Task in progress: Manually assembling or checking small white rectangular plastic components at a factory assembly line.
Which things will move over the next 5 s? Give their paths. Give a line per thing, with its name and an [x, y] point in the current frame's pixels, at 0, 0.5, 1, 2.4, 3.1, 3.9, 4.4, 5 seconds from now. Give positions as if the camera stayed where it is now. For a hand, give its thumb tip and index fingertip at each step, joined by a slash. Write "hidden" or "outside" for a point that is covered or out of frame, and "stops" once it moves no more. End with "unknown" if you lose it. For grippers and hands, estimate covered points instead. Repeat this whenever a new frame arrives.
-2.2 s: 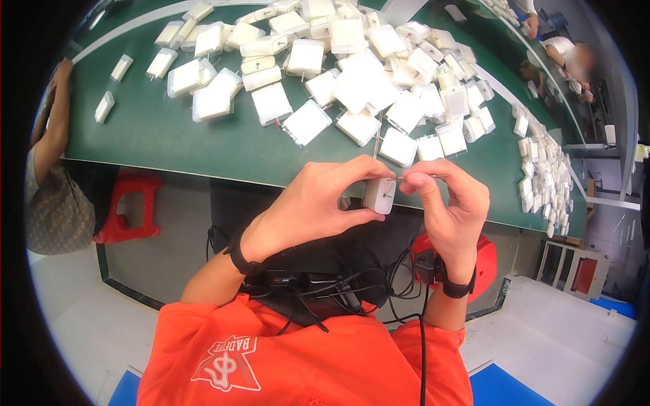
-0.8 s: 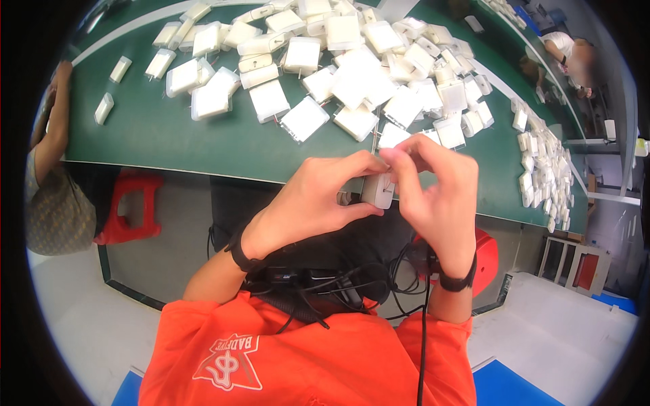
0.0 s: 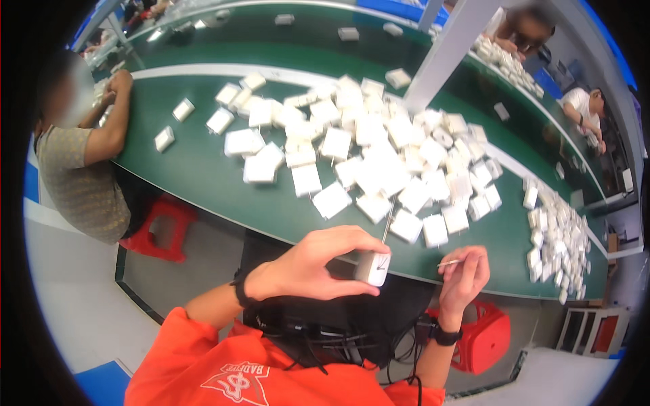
white plastic component with wires: [373, 268] [364, 121] [355, 41] [355, 41] [355, 41] [355, 41] hidden hidden
thin metal pick tool: [449, 263] [435, 259] [433, 256] hidden hidden hidden hidden hidden
white plastic component with wires: [398, 78] [398, 78] [398, 78] [398, 78] [463, 107] [403, 66] [351, 41] [276, 76]
left hand: [370, 286]/[384, 246] [306, 73]/[303, 57] [304, 50]/[301, 32] [444, 92]/[435, 84] [452, 119]/[468, 114] [458, 94]/[464, 83] [376, 41]/[372, 33] [299, 79]/[295, 68]
right hand: [476, 250]/[461, 257] [452, 247]/[444, 254] [451, 246]/[443, 252] [441, 261]/[434, 266] [443, 259]/[434, 265] [452, 253]/[444, 266] [461, 244]/[451, 256] [459, 245]/[449, 250]

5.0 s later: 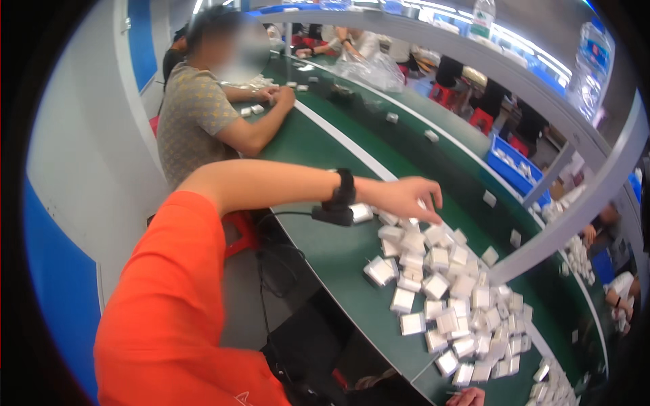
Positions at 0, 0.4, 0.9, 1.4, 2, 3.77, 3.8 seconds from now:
white plastic component with wires: [420, 208] [384, 175] [386, 333] [425, 368] [421, 373] stops
left hand: [436, 222]/[433, 208] [419, 156]/[403, 180] [395, 315]/[405, 328] [415, 373]/[428, 353] [405, 382]/[413, 367] [406, 381]/[423, 364] [407, 381]/[422, 364]
right hand: [474, 386]/[463, 389] [471, 387]/[461, 392] [475, 386]/[462, 389] [431, 383]/[443, 373] [422, 379]/[434, 365] [426, 371]/[429, 370] [426, 371]/[430, 369]

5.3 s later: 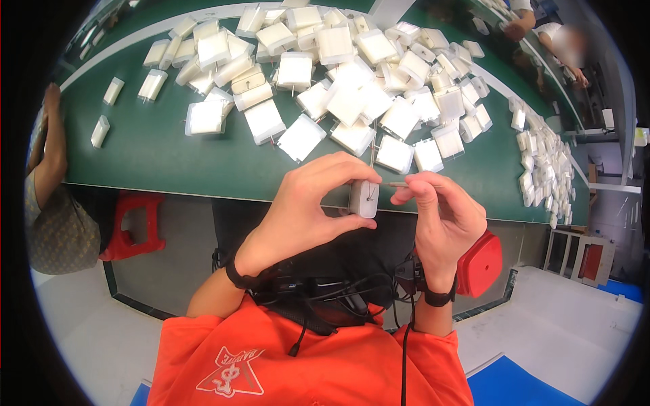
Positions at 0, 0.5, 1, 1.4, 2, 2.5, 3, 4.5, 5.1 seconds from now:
thin metal pick tool: [399, 184] [392, 185] [409, 173] [399, 184] [394, 185] [398, 184] [399, 185] [393, 186] [411, 184]
right hand: [409, 179]/[409, 174] [401, 179]/[403, 174] [410, 161]/[407, 161] [405, 174]/[402, 173] [399, 176]/[398, 172] [404, 175]/[403, 171] [407, 178]/[407, 175] [398, 178]/[396, 174] [392, 178]/[393, 174]

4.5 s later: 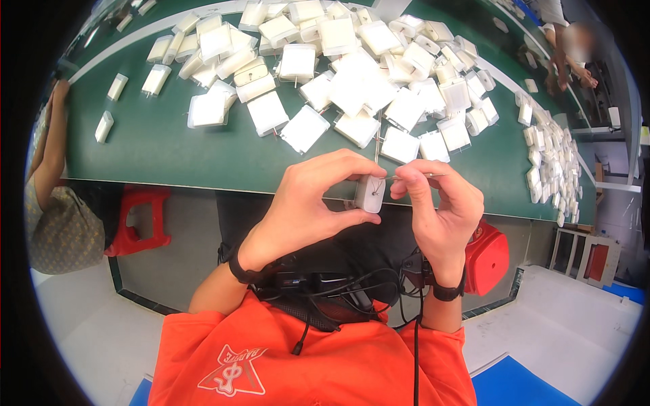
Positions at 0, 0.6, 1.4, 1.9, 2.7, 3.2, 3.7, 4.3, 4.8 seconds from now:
thin metal pick tool: [398, 178] [417, 176] [399, 174] [396, 171] [385, 161] [398, 180] [403, 178] [417, 185] [411, 185]
right hand: [403, 169]/[401, 165] [396, 169]/[397, 165] [407, 163]/[405, 163] [403, 163]/[399, 162] [386, 143]/[386, 152] [405, 170]/[401, 170] [420, 169]/[404, 168] [444, 164]/[419, 174] [389, 183]/[393, 175]

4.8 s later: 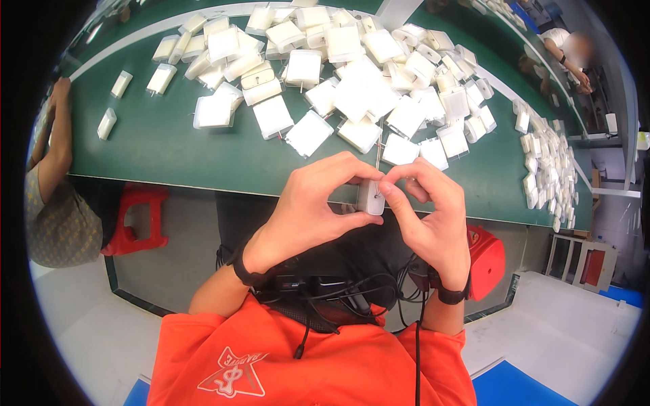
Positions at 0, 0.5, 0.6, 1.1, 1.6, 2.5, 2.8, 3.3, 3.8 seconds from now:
right hand: [389, 187]/[393, 180] [390, 192]/[396, 190] [392, 184]/[398, 181] [395, 182]/[404, 179] [388, 183]/[397, 182] [414, 174]/[411, 175] [418, 183]/[416, 178] [415, 179]/[412, 177] [416, 178]/[411, 178]

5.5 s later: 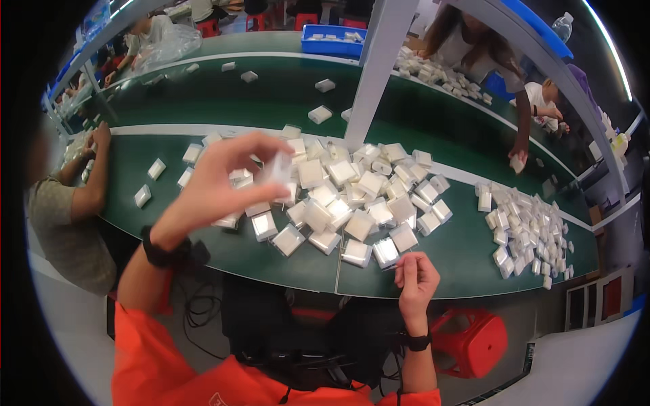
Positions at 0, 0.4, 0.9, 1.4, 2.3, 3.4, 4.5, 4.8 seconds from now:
white plastic component with wires: [276, 173] [275, 84] [309, 86] [309, 86] [309, 86] hidden hidden hidden
white plastic component with wires: [320, 115] [320, 115] [333, 120] [297, 135] [300, 294] hidden hidden hidden
white plastic component with wires: [347, 115] [347, 115] [347, 115] [347, 115] [430, 157] hidden hidden hidden
left hand: [291, 212]/[293, 169] [291, 95]/[276, 91] [332, 132]/[346, 115] [301, 151]/[313, 126] [258, 184]/[247, 171] [292, 299]/[297, 290] [296, 348]/[297, 332] [301, 343]/[301, 331]
right hand: [411, 254]/[400, 261] [402, 257]/[393, 263] [420, 261]/[409, 268] [410, 119]/[416, 119] [435, 148]/[436, 145] [449, 319]/[448, 319] [297, 376]/[296, 376] [288, 353]/[287, 352]

